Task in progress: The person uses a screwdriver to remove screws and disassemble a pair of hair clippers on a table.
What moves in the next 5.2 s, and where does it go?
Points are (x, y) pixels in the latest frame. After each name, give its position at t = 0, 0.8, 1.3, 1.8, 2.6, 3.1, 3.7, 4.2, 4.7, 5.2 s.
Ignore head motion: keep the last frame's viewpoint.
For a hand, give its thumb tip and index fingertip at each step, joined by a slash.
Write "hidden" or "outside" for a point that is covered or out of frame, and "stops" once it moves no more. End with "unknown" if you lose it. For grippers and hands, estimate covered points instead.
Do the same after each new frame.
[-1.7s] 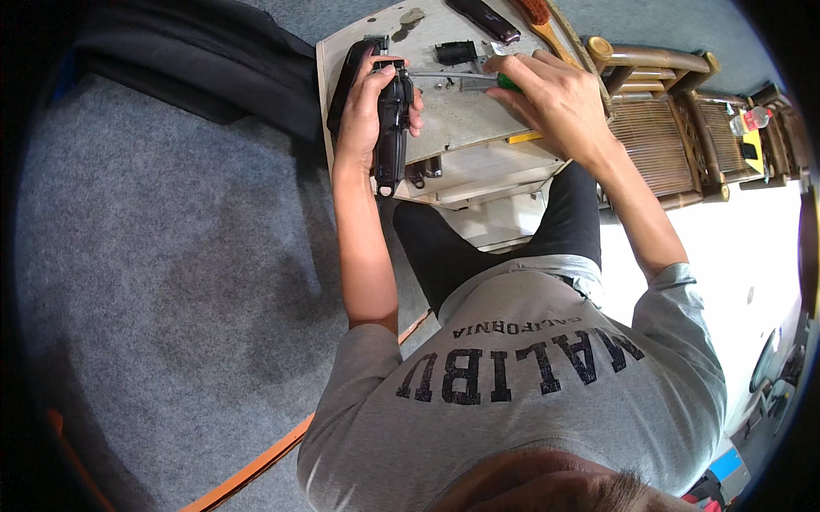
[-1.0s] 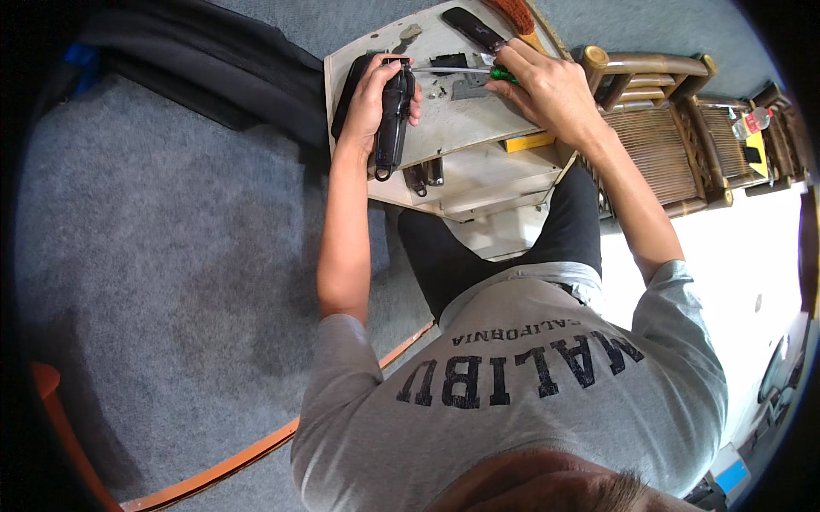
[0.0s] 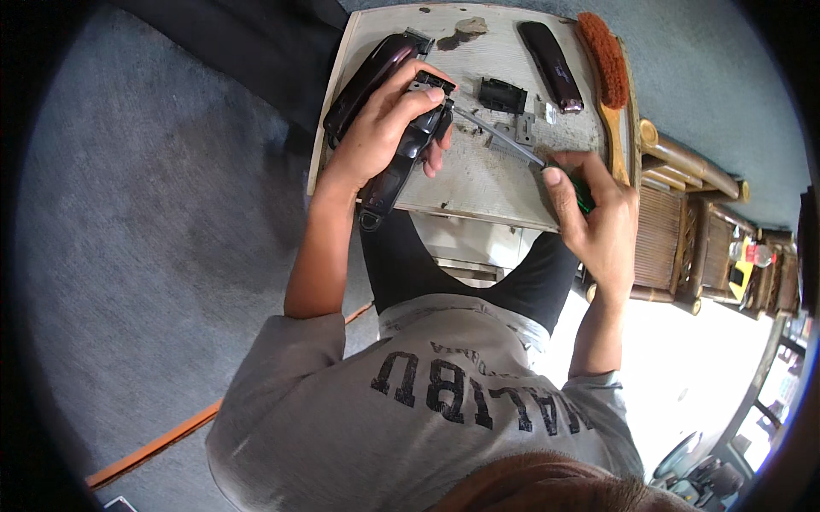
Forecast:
green-handled screwdriver: (530, 156) (543, 152) (538, 145) (526, 142) (539, 134) (540, 142) (533, 142) (533, 142) (535, 147) (535, 148)
right hand: (541, 178)/(560, 166) (550, 170)/(574, 161) (550, 175)/(575, 162) (549, 170)/(564, 157) (557, 168)/(572, 148) (557, 170)/(571, 154) (550, 174)/(567, 155) (553, 169)/(570, 158) (548, 175)/(568, 161) (548, 173)/(572, 162)

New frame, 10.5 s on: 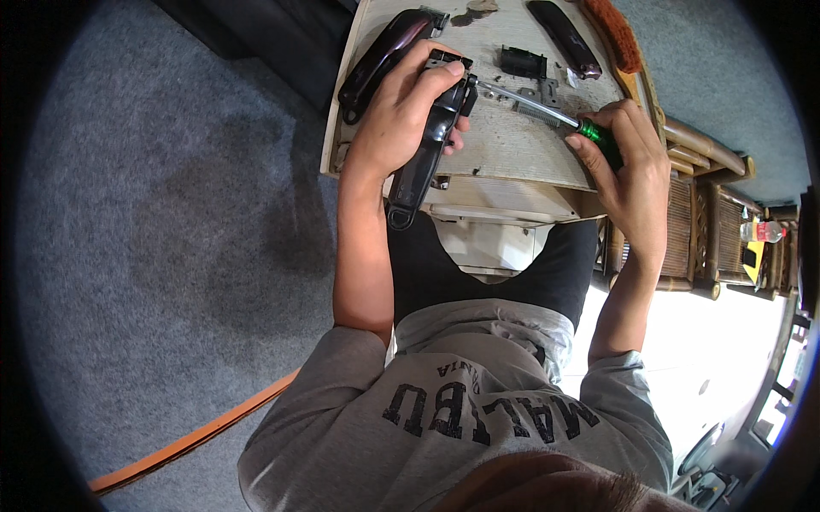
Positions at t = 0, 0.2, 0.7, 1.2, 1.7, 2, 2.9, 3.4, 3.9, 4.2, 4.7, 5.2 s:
green-handled screwdriver: (561, 116) (563, 119) (563, 119) (565, 118) (564, 115) (563, 116) (564, 116) (564, 116) (629, 106) (559, 62) (553, 110) (546, 115)
left hand: (458, 66)/(466, 77) (459, 67)/(466, 76) (462, 68)/(468, 75) (461, 66)/(469, 78) (460, 65)/(465, 86) (459, 64)/(464, 85) (458, 64)/(461, 86) (459, 65)/(471, 79) (461, 58)/(463, 77) (446, 54)/(456, 74) (426, 58)/(458, 71) (419, 61)/(454, 72)
right hand: (571, 141)/(595, 125) (570, 141)/(594, 125) (572, 137)/(597, 127) (570, 140)/(597, 126) (574, 140)/(595, 123) (571, 140)/(595, 125) (567, 140)/(597, 129) (567, 140)/(596, 125) (605, 114)/(618, 106) (580, 93)/(582, 76) (577, 140)/(568, 120) (570, 146)/(560, 124)

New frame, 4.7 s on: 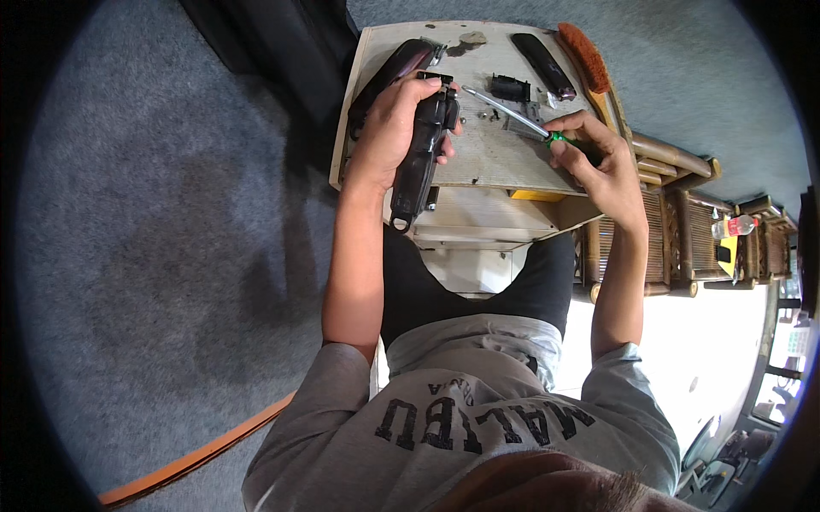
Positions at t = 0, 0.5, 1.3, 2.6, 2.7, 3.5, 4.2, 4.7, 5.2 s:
green-handled screwdriver: (537, 128) (530, 132) (527, 133) (538, 135) (538, 136) (503, 83) (474, 79) stops
left hand: (432, 82)/(456, 95) (425, 84)/(452, 96) (425, 85)/(452, 95) (449, 86)/(458, 99) (448, 86)/(457, 100) (442, 86)/(459, 96) (448, 88)/(457, 103) (434, 86)/(453, 100) (443, 91)/(454, 103)
right hand: (558, 152)/(549, 136) (552, 157)/(543, 140) (545, 159)/(541, 141) (546, 156)/(557, 136) (544, 157)/(557, 136) (481, 113)/(493, 108) (466, 121)/(482, 124) (470, 123)/(484, 112) (464, 120)/(478, 111)

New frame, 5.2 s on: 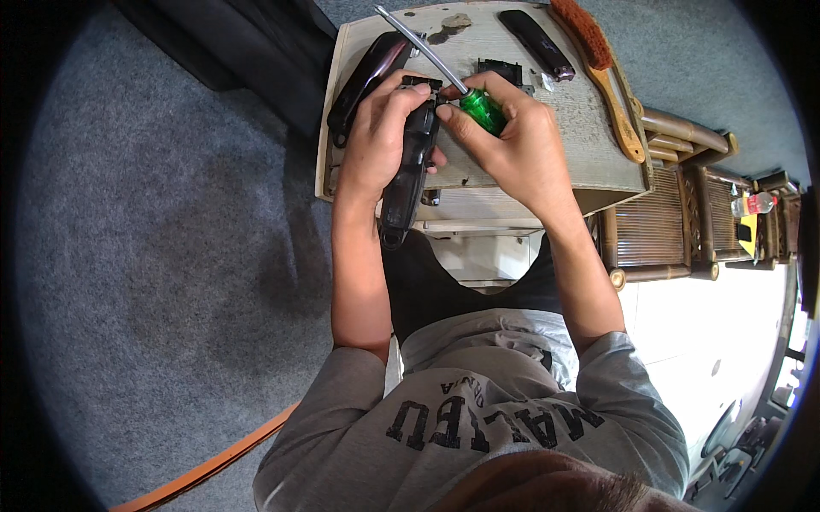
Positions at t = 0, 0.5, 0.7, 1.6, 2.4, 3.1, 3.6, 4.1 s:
green-handled screwdriver: (448, 73) (463, 69) (460, 69) (458, 70) (445, 81) (443, 82) (452, 72) (508, 79)
left hand: (420, 86)/(437, 96) (423, 87)/(439, 95) (425, 88)/(441, 96) (424, 87)/(441, 96) (429, 91)/(443, 99) (429, 93)/(443, 99) (433, 96)/(444, 102) (433, 87)/(446, 94)
right hand: (447, 116)/(463, 103) (457, 114)/(468, 110) (458, 114)/(469, 111) (461, 115)/(469, 110) (460, 126)/(478, 110) (460, 126)/(476, 110) (464, 124)/(477, 119) (517, 121)/(522, 99)

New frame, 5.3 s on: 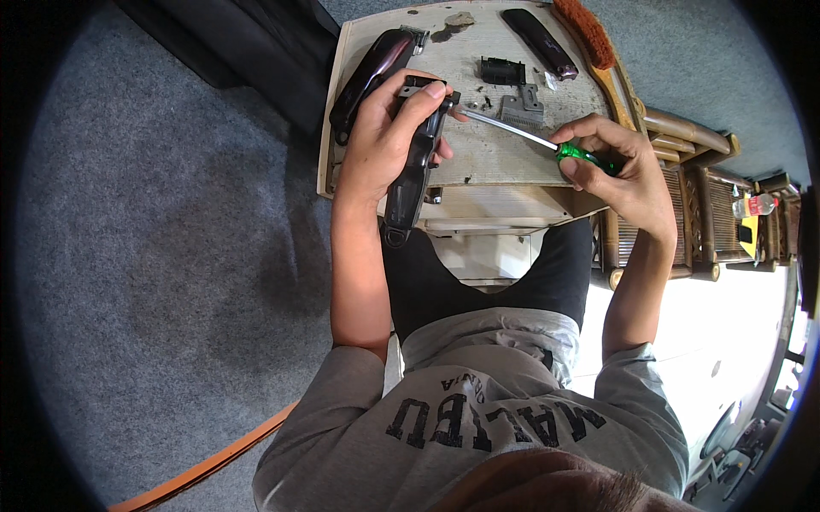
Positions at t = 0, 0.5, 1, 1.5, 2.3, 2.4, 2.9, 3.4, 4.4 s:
green-handled screwdriver: (541, 141) (542, 139) (544, 141) (543, 127) stops
right hand: (567, 170)/(555, 145) (566, 166)/(557, 142) (565, 158)/(569, 149) (562, 150)/(578, 131) (558, 150)/(575, 122) (555, 148)/(573, 123) (556, 145)/(572, 125) stops

